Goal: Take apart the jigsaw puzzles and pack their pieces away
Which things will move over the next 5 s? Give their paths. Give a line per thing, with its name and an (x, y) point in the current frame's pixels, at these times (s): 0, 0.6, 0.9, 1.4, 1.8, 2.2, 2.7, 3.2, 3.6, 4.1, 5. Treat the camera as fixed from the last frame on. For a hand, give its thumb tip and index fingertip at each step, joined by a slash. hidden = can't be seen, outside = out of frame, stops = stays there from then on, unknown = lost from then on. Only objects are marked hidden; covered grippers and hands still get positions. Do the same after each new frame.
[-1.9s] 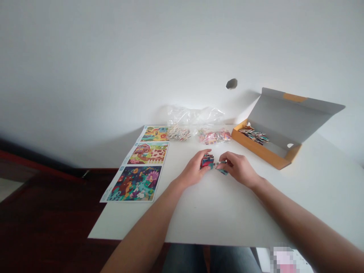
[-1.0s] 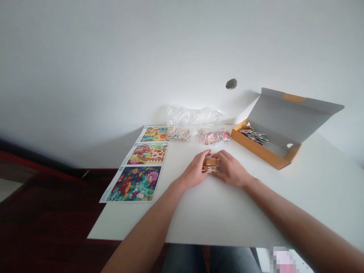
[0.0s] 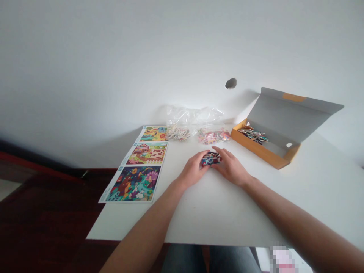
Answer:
stack of dark puzzle pieces: (210, 159) (209, 161) (211, 161) (210, 161) (210, 159) (209, 159) (209, 159) (211, 160) (213, 162) (261, 130) (263, 137)
orange cardboard puzzle box: (264, 146) (264, 146) (264, 146) (264, 146) (264, 146) (264, 146) (264, 146) (264, 146) (264, 146) (264, 146) (280, 140)
left hand: (208, 165)/(210, 151) (208, 167)/(207, 147) (209, 166)/(215, 152) (210, 167)/(212, 157) (209, 166)/(210, 154) (209, 164)/(211, 153) (209, 162)/(209, 155) (207, 160)/(208, 151) (215, 172)/(212, 150) (210, 165)/(207, 146) (209, 165)/(210, 152)
right hand: (213, 165)/(212, 150) (213, 167)/(209, 149) (214, 167)/(211, 150) (214, 166)/(210, 152) (214, 165)/(210, 151) (215, 165)/(210, 153) (214, 165)/(210, 154) (214, 165)/(211, 152) (214, 167)/(209, 157) (256, 135)/(263, 127) (264, 138)/(258, 133)

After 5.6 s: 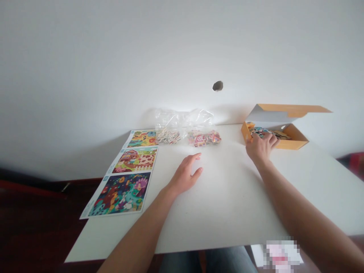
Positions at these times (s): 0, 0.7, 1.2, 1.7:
left hand: (200, 168)/(202, 155) (190, 160)/(190, 147) stops
right hand: (249, 139)/(252, 137) (221, 154)/(226, 137) (220, 151)/(220, 151) (213, 139)/(214, 132)

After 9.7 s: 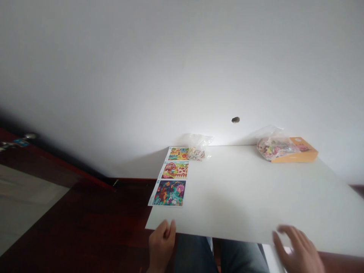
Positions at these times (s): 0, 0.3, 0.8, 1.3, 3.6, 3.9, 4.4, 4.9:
clear plastic bag: (198, 149) (198, 149) (209, 153) (221, 188) (231, 211) (232, 214) (205, 217) (210, 230)
bunch of green-backed puzzle pieces: (197, 154) (197, 154) (207, 159) (215, 188) (224, 201) (227, 203) (247, 182) (224, 177)
left hand: (174, 223)/(167, 240) (199, 158)/(184, 148) (202, 156)/(202, 159) (211, 199)/(201, 185) (205, 199)/(205, 191) (212, 203)/(213, 205) (197, 201)/(194, 203) (191, 204)/(187, 220)
right hand: (273, 233)/(274, 224) (239, 197)/(245, 184) (239, 196)/(245, 183) (252, 196)/(243, 188) (223, 194)/(218, 196) (225, 198)/(221, 200) (243, 184)/(243, 173) (228, 182)/(223, 171)

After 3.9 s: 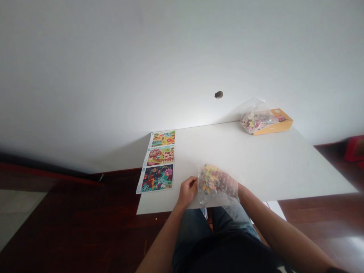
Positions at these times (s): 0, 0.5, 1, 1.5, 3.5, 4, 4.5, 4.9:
clear plastic bag: (217, 187) (193, 194) (198, 205) (198, 205) (234, 175) (286, 140) (297, 144) (297, 144)
bunch of green-backed puzzle pieces: (213, 178) (230, 157) (209, 156) (210, 159) (199, 153) stops
left hand: (199, 181)/(200, 182) (185, 182)/(183, 184) (179, 186)/(176, 200) (178, 184)/(176, 200) (209, 187)/(210, 191) (204, 189)/(205, 189) (200, 190)/(202, 191) (200, 190)/(202, 191)
right hand: (211, 174)/(207, 176) (226, 160)/(227, 149) (214, 160)/(209, 150) (207, 170)/(208, 152) (244, 177)/(242, 172) (293, 153)/(309, 149) (215, 151)/(217, 140) (217, 150)/(216, 145)

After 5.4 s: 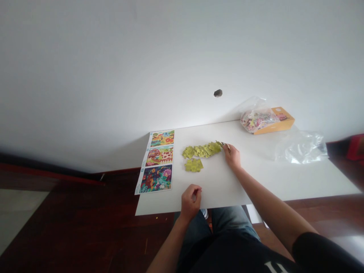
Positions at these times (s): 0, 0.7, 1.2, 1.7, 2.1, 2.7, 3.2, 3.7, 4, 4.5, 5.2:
pair of colourful green-backed puzzle pieces: (224, 145) (230, 144) (216, 148) (218, 150) (218, 151) (227, 146) (228, 148) (221, 143) (219, 143) hidden hidden
left hand: (200, 192)/(202, 192) (200, 192)/(202, 192) (200, 192)/(202, 192) (201, 192)/(203, 192) (201, 192)/(203, 192) (201, 192)/(204, 192) (201, 193)/(204, 193) (198, 190)/(201, 190) (194, 167)/(193, 156) (203, 159)/(201, 147) (204, 160)/(201, 147)
right hand: (225, 146)/(223, 146) (232, 145)/(233, 145) (218, 152)/(219, 144) (218, 154)/(219, 145) (218, 154)/(218, 148) (230, 147)/(229, 147) (238, 145)/(237, 146) (219, 152)/(219, 144) (211, 162)/(214, 142) (208, 159)/(209, 145) (208, 159)/(208, 146)

